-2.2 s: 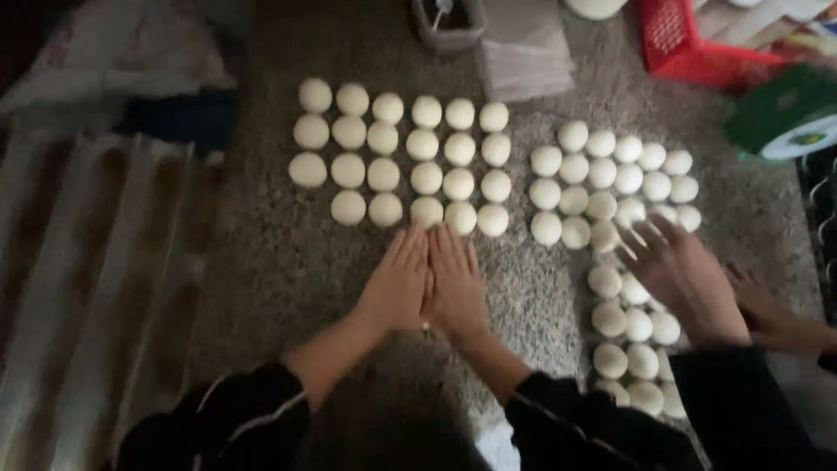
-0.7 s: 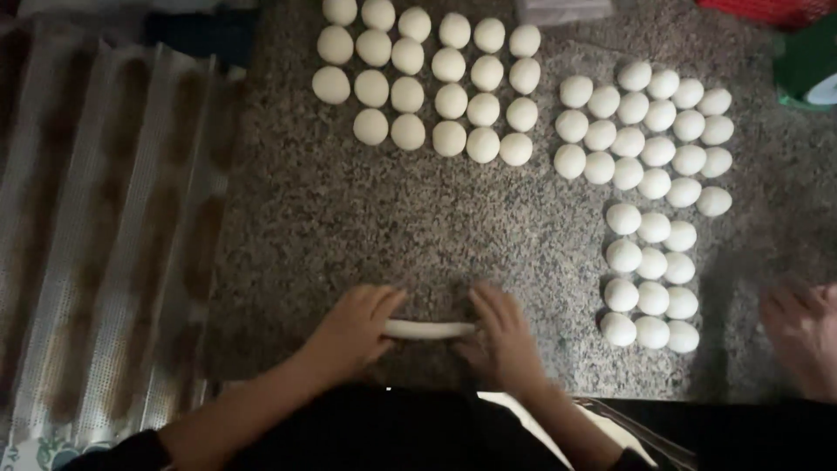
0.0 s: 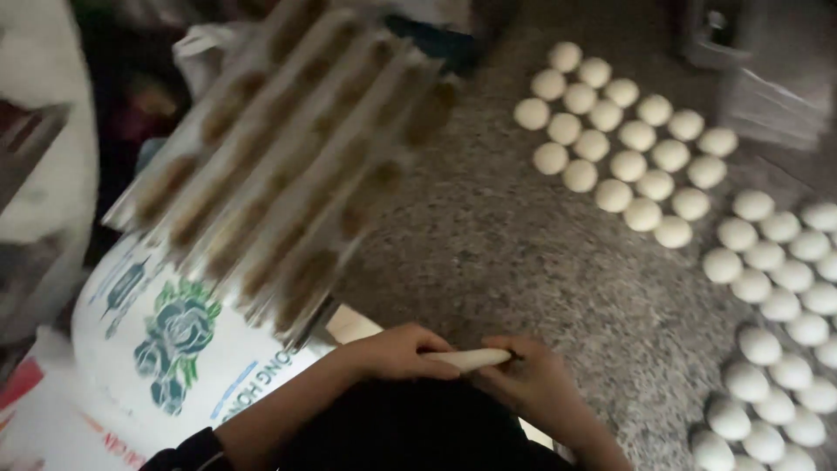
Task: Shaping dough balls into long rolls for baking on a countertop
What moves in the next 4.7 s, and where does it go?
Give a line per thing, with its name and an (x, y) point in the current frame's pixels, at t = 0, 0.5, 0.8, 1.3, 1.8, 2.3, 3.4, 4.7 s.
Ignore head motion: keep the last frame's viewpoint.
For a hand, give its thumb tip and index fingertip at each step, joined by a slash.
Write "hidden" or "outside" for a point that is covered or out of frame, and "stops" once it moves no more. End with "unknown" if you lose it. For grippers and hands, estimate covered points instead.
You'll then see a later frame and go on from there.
long tapered dough roll: (462, 360) (280, 281) (324, 245) (344, 235) (365, 229) stops
white dough piece: (551, 158) (551, 158) (551, 158) (551, 158) (551, 158) (544, 158) (549, 291) (545, 320)
left hand: (454, 372)/(455, 365) (297, 255)/(315, 279) (322, 210)/(345, 235) (330, 209)/(339, 228) (352, 226)/(329, 247) (544, 159)/(527, 161) (542, 303)/(532, 309) (525, 280)/(511, 321)
right hand: (485, 370)/(487, 343) (589, 360)/(627, 335) (587, 362)/(625, 334) (580, 367)/(619, 338) (569, 368)/(603, 346) (551, 368)/(595, 346) (560, 289)/(538, 312) (561, 325)/(526, 321)

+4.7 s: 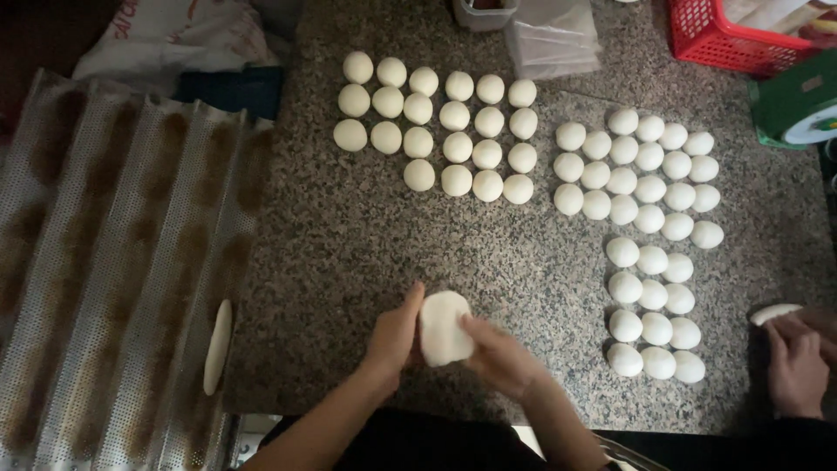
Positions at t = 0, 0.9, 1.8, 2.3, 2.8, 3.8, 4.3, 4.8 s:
white dough piece: (445, 328) (448, 280) (450, 285) (451, 288) (448, 288) (438, 293) stops
left hand: (422, 290)/(428, 332) (429, 264)/(440, 242) (440, 294)/(453, 267) (438, 297)/(449, 265) (430, 308)/(444, 274) (431, 329)/(442, 301) (430, 343)/(440, 308) (432, 351)/(437, 305)
right hand: (470, 315)/(442, 324) (470, 289)/(460, 268) (452, 304)/(453, 280) (459, 277)/(455, 274) (453, 308)/(451, 286) (442, 340)/(442, 313) stops

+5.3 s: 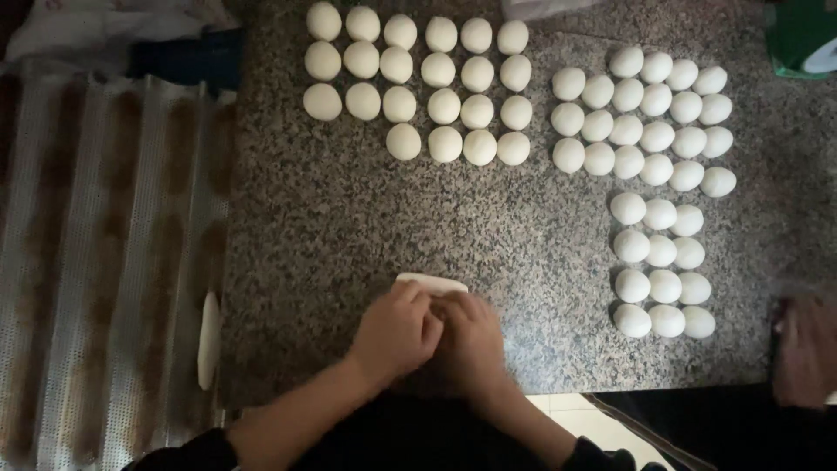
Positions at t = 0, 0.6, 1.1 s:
left hand: (433, 310)/(426, 306) (433, 270)/(418, 220) (442, 303)/(425, 250)
right hand: (433, 315)/(433, 300) (423, 254)/(435, 217) (417, 303)/(423, 249)

